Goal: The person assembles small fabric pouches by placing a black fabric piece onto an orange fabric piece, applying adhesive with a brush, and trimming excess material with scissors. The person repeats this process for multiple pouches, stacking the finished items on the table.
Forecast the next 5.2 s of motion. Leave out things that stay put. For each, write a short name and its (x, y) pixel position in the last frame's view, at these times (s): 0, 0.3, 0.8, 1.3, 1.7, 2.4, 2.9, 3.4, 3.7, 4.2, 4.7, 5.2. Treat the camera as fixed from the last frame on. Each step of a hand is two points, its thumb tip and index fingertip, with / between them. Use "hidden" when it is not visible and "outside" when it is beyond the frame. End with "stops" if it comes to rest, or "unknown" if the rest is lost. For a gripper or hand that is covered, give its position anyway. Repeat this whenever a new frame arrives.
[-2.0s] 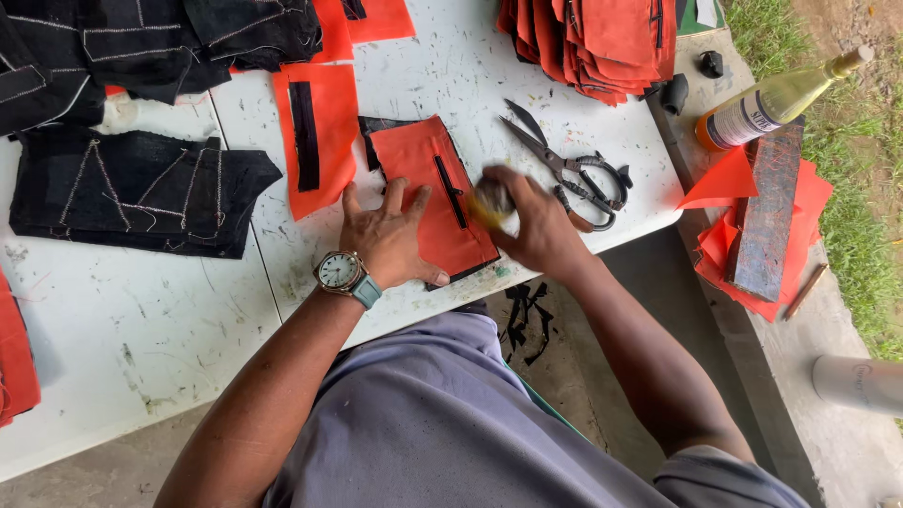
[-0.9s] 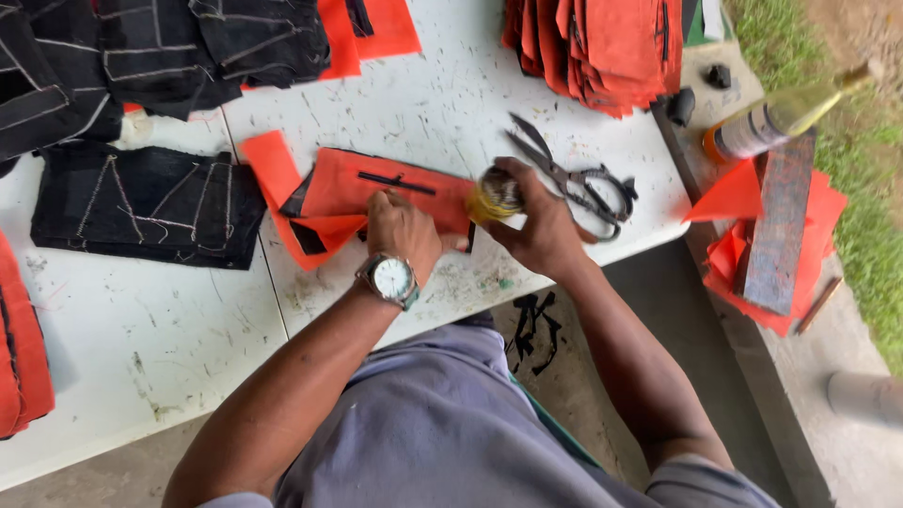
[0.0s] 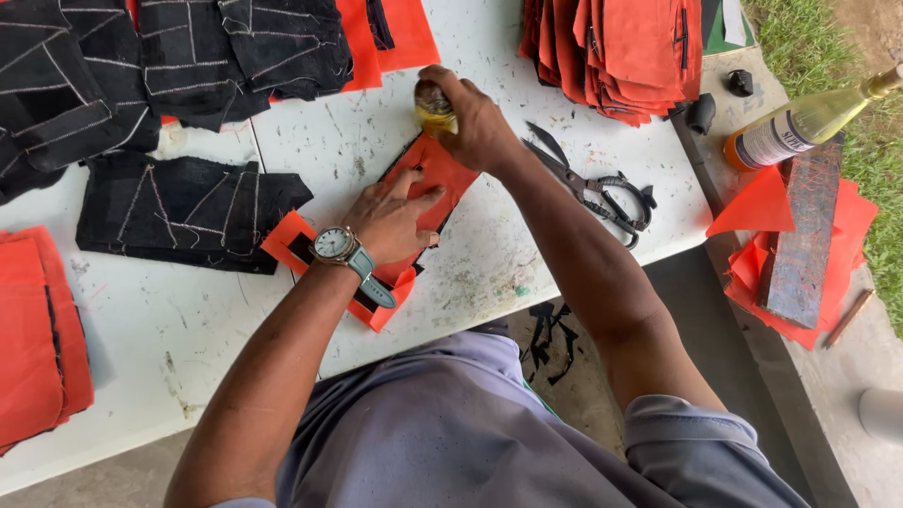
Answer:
orange zipper panel with black backing: (420, 200) (423, 204) (421, 204) (450, 193) (451, 179) (444, 172) (437, 169) (451, 176) (453, 177) (475, 84) (428, 277) (389, 230)
small yellow glue jar: (436, 107) (423, 119) (461, 160) (463, 106) (461, 95) (462, 147) (505, 233) (581, 207) (575, 204) (561, 197) stops
large black scissors: (588, 188) (588, 188) (588, 188) (588, 188) (588, 188) (588, 188) (588, 188) (588, 188) (588, 188) (606, 212) stops
orange zipper panel: (336, 270) (342, 272) (341, 275) (386, 285) (367, 198) stops
left hand: (437, 247)/(443, 195) (438, 245)/(442, 192) (438, 242)/(440, 188) (456, 220)/(437, 166) (457, 250)/(440, 171) (449, 251)/(432, 170) (447, 249)/(428, 167) (447, 188)/(399, 139) (442, 181)/(406, 132) (437, 77)/(425, 57) (401, 242)/(399, 231) (382, 195)/(408, 162)
right hand: (440, 141)/(428, 87) (436, 144)/(417, 97) (465, 170)/(452, 117) (468, 135)/(460, 75) (453, 118)/(457, 58) (458, 167)/(463, 118) (507, 263)/(511, 205) (560, 232)/(602, 159) (547, 239)/(606, 161) (629, 239)/(637, 204) (599, 246)/(619, 203) (604, 250)/(623, 223)

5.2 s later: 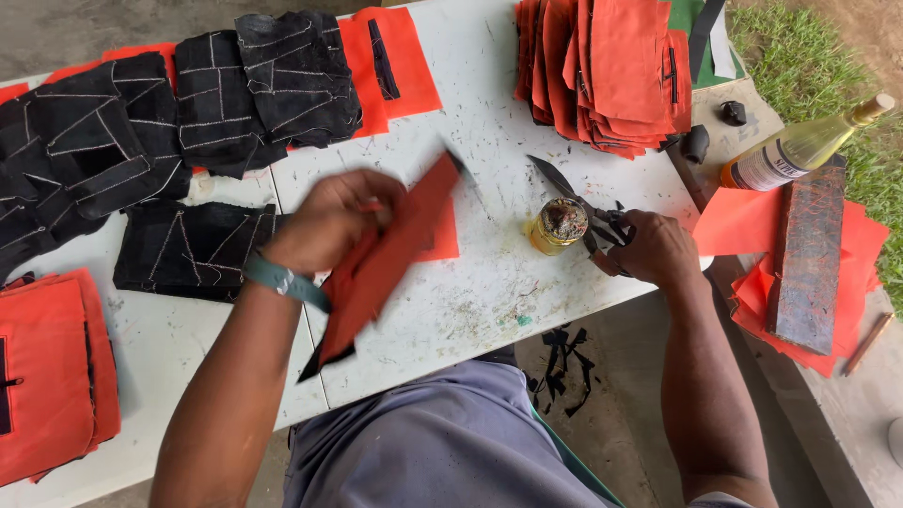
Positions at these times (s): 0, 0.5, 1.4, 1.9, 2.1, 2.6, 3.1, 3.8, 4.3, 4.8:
orange zipper panel with black backing: (385, 261) (384, 321) (383, 325) (383, 325) (383, 325) (383, 325) (383, 325) (383, 325) (383, 325) (385, 363)
large black scissors: (598, 226) (668, 244) (527, 312) (509, 305) (501, 302) (498, 304) (493, 302) (510, 294) (531, 277) (533, 252)
left hand: (377, 228)/(400, 196) (398, 282)/(400, 270) (425, 291)/(424, 293) (415, 286)/(408, 290) (421, 287)/(414, 291) (395, 272)/(391, 275) (380, 303)/(373, 308) (348, 285)/(339, 293) (294, 468)/(283, 437) (378, 361)/(348, 333)
right hand: (606, 264)/(625, 235) (668, 274)/(689, 258) (563, 327)/(562, 305) (545, 322)/(542, 291) (540, 315)/(530, 288) (541, 310)/(527, 285) (533, 307)/(519, 284) (544, 314)/(539, 286) (557, 314)/(566, 280) (560, 284)/(579, 251)

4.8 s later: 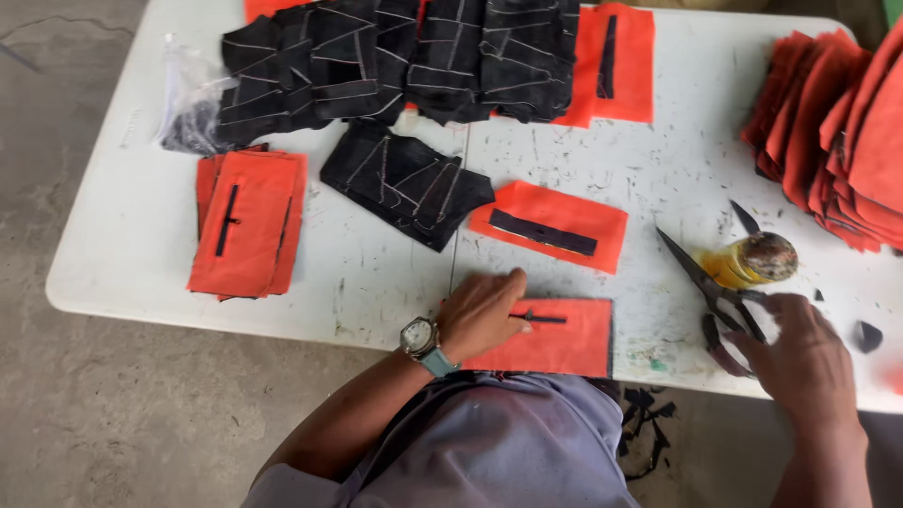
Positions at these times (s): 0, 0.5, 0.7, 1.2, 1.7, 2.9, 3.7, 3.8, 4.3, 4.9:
orange zipper panel with black backing: (533, 336) (252, 234) stops
large black scissors: (713, 294) (695, 300) (733, 290) stops
orange zipper panel: (550, 226) (550, 226) (550, 226) (550, 226) (550, 226) (550, 226) (550, 226) (541, 209) (536, 149) (574, 167)
black patchwork piece with pointed end: (405, 185) (405, 185) (405, 185) (401, 179) (355, 108) (429, 225) (566, 317) (570, 311) (565, 261) (556, 253)
left hand: (530, 331)/(512, 296) (237, 242)/(167, 190) (316, 221)/(281, 186) (452, 227)/(437, 188) (331, 118)/(335, 135) (410, 198)/(407, 210) (605, 241)/(581, 233) (605, 241)/(576, 219) (517, 156)/(528, 134) (524, 207)/(533, 187)
right hand: (736, 335)/(773, 310) (716, 344)/(717, 333) (656, 331)/(654, 329) (475, 287)/(462, 265) (428, 262)/(420, 211) (634, 338)/(636, 335) (641, 361)/(642, 345) (620, 375)/(627, 358) (557, 309)/(574, 279) (665, 212)/(657, 200)

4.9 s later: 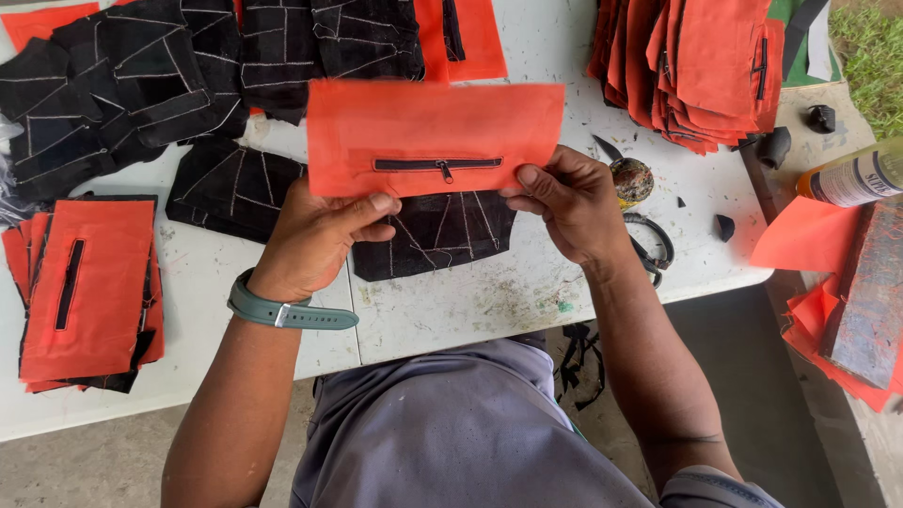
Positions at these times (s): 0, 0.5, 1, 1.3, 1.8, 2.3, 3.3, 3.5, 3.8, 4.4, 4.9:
orange zipper panel: (435, 140) (435, 174) (694, 177) (743, 217) (659, 294) (533, 299) (565, 314) (579, 313) (593, 314) (633, 220) (434, 210)
black patchwork piece with pointed end: (433, 234) (433, 234) (433, 234) (445, 225) (425, 246) (413, 251) (420, 253) (419, 253) (429, 231) (443, 226) (429, 224)
left hand: (383, 194)/(390, 170) (365, 217)/(367, 205) (374, 229)/(384, 213) (418, 288)/(423, 240) (382, 223)/(400, 211) (389, 195)/(385, 217) (401, 201)/(398, 221) (404, 197)/(398, 218) (411, 217)/(415, 206) (401, 225)/(432, 221) (379, 240)/(388, 234)
right hand: (528, 171)/(519, 159) (522, 184)/(522, 176) (706, 210)/(703, 207) (776, 260)/(759, 241) (719, 352)/(687, 342) (598, 311)/(586, 286) (648, 338)/(628, 316) (666, 342)/(649, 319) (682, 343)/(667, 316) (685, 270)/(668, 219) (515, 213)/(513, 204)

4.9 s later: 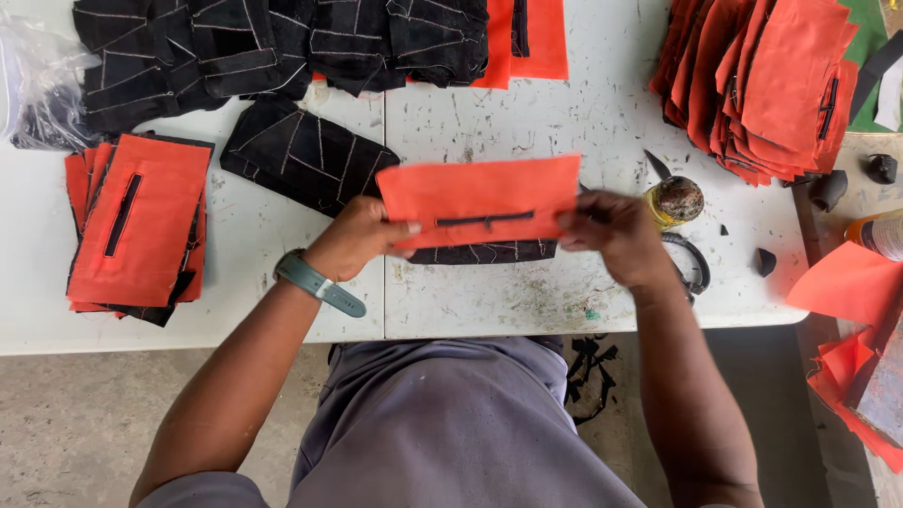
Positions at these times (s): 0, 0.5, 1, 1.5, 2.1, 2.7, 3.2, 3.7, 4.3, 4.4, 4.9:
orange zipper panel: (480, 202) (480, 222) (478, 223) (475, 225) (475, 225) (473, 224) (473, 223) (474, 219) (471, 218) (470, 214) (465, 262)
left hand: (419, 225)/(428, 219) (416, 246)/(395, 215) (417, 248)/(397, 219) (410, 253)/(394, 219) (409, 255)/(392, 223) (408, 254)/(391, 222) (406, 255)/(374, 216) (432, 273)/(461, 244) (387, 286)/(407, 251) (381, 290)/(395, 253) (466, 217)/(462, 194)
right hand: (565, 218)/(563, 209) (544, 238)/(557, 227) (550, 243)/(565, 229) (545, 244)/(563, 226) (544, 246)/(562, 226) (545, 243)/(562, 225) (545, 247)/(566, 216) (538, 278)/(507, 249) (576, 282)/(545, 244) (576, 285)/(553, 243) (503, 240)/(504, 210)

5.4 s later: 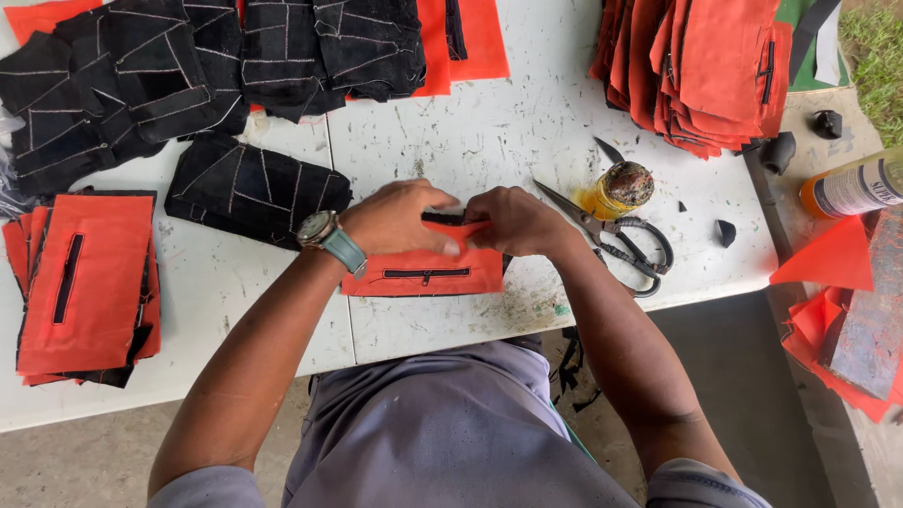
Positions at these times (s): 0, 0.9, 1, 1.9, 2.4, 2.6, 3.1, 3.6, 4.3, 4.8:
orange zipper panel: (425, 260) (431, 231) (433, 231) (419, 224) (423, 223) (422, 225) (416, 232) (410, 241) (415, 242) (418, 243)
left hand: (450, 253)/(449, 209) (396, 208)/(382, 208) (397, 210)/(380, 209) (397, 204)/(372, 190) (347, 213)/(334, 195) (352, 217)/(334, 195) (340, 210)/(310, 205) (348, 204)/(325, 178) (424, 246)/(420, 229) (439, 260)/(444, 211)
right hand: (474, 250)/(476, 231) (444, 199)/(450, 176) (442, 200)/(450, 178) (419, 213)/(418, 192) (394, 249)/(374, 220) (390, 255)/(366, 221) (366, 284)/(337, 244) (378, 321)/(351, 279) (472, 222)/(488, 210) (481, 218)/(497, 205)

